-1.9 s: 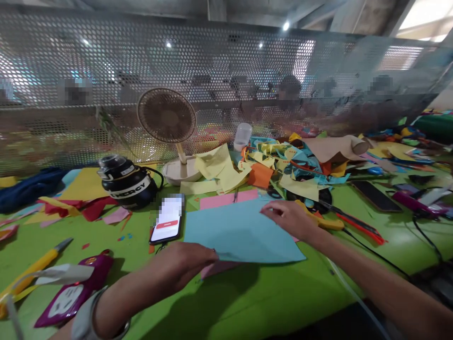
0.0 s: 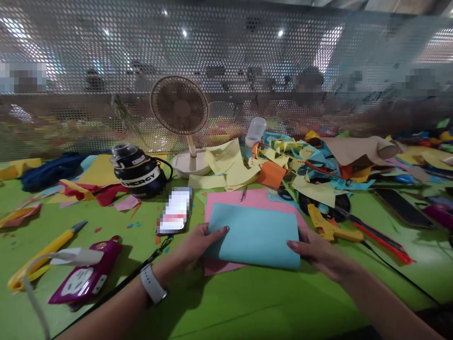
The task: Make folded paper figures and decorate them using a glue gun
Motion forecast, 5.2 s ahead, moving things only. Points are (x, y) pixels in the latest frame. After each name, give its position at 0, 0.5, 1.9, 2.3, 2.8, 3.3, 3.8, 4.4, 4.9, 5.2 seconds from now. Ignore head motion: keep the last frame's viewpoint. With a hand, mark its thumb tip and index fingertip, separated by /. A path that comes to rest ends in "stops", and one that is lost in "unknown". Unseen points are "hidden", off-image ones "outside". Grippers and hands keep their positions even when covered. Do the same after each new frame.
left hand: (233, 231)/(227, 240) (242, 246)/(243, 221) (256, 262)/(253, 222) unknown
right hand: (287, 242)/(270, 229) (272, 229)/(277, 212) (280, 220)/(281, 207) (280, 221)/(281, 208) (283, 221)/(282, 207) (286, 224)/(281, 211) (285, 223)/(282, 210) (285, 222)/(281, 209) (286, 221)/(282, 210) (289, 215)/(284, 207)

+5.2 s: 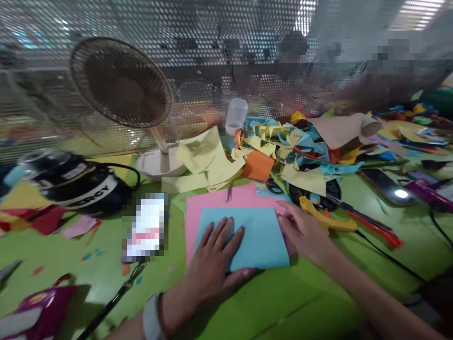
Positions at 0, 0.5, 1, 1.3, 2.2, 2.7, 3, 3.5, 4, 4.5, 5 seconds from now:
light blue paper sheet: (242, 238) (239, 235) (240, 241) (237, 242) (239, 245) (239, 247) (240, 244) (239, 243) (236, 257) (218, 248) (215, 244)
red and black utility knife: (371, 225) (371, 225) (371, 225) (371, 225) (371, 225) (371, 225) (371, 225) (371, 225) (371, 225) (371, 225) (364, 217)
left hand: (248, 272)/(244, 229) (238, 255)/(242, 230) (237, 260)/(238, 230) (214, 266)/(213, 230) (226, 271)/(204, 279) (250, 284)/(219, 287) (239, 283)/(209, 294) (185, 253)/(154, 272) (252, 272)/(247, 238) (254, 310)/(256, 256) (243, 289)/(244, 244)
right hand: (281, 214)/(275, 204) (235, 308)/(240, 260) outside/(252, 265) (277, 339)/(274, 268) (236, 284)/(258, 288) (275, 279)/(301, 285) (260, 274)/(283, 274) (262, 252)/(273, 245) (251, 223)/(250, 215) (253, 198)/(246, 196) (369, 222)/(355, 213)

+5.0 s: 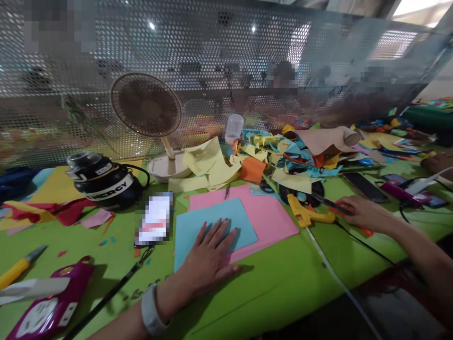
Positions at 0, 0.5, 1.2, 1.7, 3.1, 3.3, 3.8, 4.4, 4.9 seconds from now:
light blue paper sheet: (214, 231) (214, 228) (213, 229) (213, 229) (213, 228) (214, 230) (214, 229) (214, 229) (224, 223)
red and black utility knife: (343, 212) (322, 217) (286, 244) (289, 240) (272, 236) (275, 241) (267, 244) (256, 247) (263, 243)
right hand: (346, 215)/(336, 208) (323, 225)/(322, 221) (294, 252)/(288, 243) (296, 246)/(291, 239) (277, 240)/(269, 231) (283, 243)/(274, 234) (276, 247)/(268, 236) (262, 253)/(257, 240) (274, 246)/(266, 234)

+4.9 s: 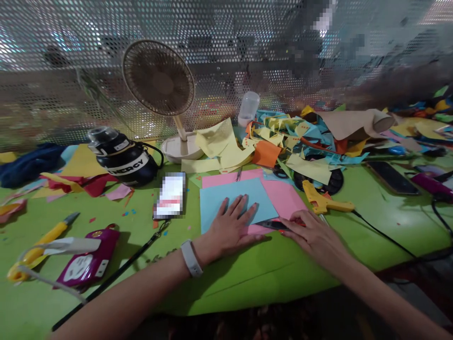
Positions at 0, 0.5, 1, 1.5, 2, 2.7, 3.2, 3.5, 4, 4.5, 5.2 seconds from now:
light blue paper sheet: (236, 204) (238, 204) (238, 204) (238, 204) (239, 204) (241, 203) (243, 203) (242, 203) (237, 209) (237, 211) (235, 218)
red and black utility knife: (276, 225) (270, 223) (265, 226) (263, 228) (257, 230) (249, 230) (244, 231) (239, 233) (324, 203) (351, 194) (362, 204)
left hand: (262, 239)/(258, 205) (229, 220)/(231, 201) (230, 221)/(231, 201) (226, 202)/(230, 190) (228, 206)/(231, 191) unknown
right hand: (286, 229)/(278, 218) (275, 229)/(269, 219) (267, 232)/(261, 222) (268, 236)/(262, 223) (257, 237)/(251, 226) (245, 238)/(240, 226) (239, 239)/(237, 230) (235, 242)/(232, 232) (329, 211)/(319, 199) (349, 182)/(346, 182) (264, 231)/(253, 224)

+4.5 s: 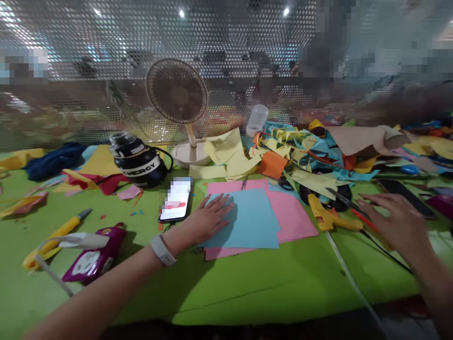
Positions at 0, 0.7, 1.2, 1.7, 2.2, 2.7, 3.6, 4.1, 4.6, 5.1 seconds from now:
light blue paper sheet: (241, 219) (238, 226) (237, 223) (236, 213) (239, 208) (238, 207) (239, 210) (238, 209) stops
red and black utility knife: (360, 212) (371, 223) stops
left hand: (230, 221)/(235, 206) (248, 262)/(249, 224) (247, 273)/(252, 231) (237, 239)/(246, 238) (231, 221)/(228, 232) (229, 214)/(225, 224) (242, 229)/(243, 206) (243, 230)/(243, 207) (244, 235)/(243, 207) (244, 239)/(246, 209)
right hand: (357, 199)/(354, 198) (267, 243)/(255, 234) (263, 255)/(255, 243) (267, 242)/(261, 236) (253, 245)/(248, 215) (252, 259)/(247, 219) stops

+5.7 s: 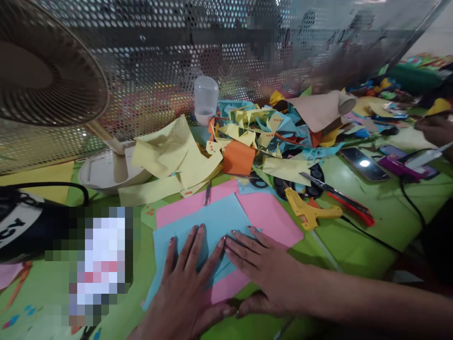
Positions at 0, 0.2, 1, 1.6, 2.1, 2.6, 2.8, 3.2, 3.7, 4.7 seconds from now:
light blue paper sheet: (202, 244) (199, 245) (204, 249) (200, 251) (205, 252) (201, 257) (202, 258) (202, 259) (216, 228) (220, 273)
left hand: (230, 306)/(224, 243) (229, 312)/(227, 247) (228, 312)/(234, 256) (272, 322)/(249, 240) outside/(208, 285) outside/(185, 319) outside/(184, 321) outside/(182, 333) (165, 285)/(169, 238) (193, 307)/(214, 288)
right hand: (240, 320)/(224, 252) (244, 310)/(235, 239) (251, 294)/(245, 231) (251, 291)/(246, 232) (251, 289)/(243, 231) (234, 249)/(242, 226) (232, 248)/(240, 220) (236, 251)/(243, 240) (269, 243)/(272, 234) (251, 221)/(241, 221)

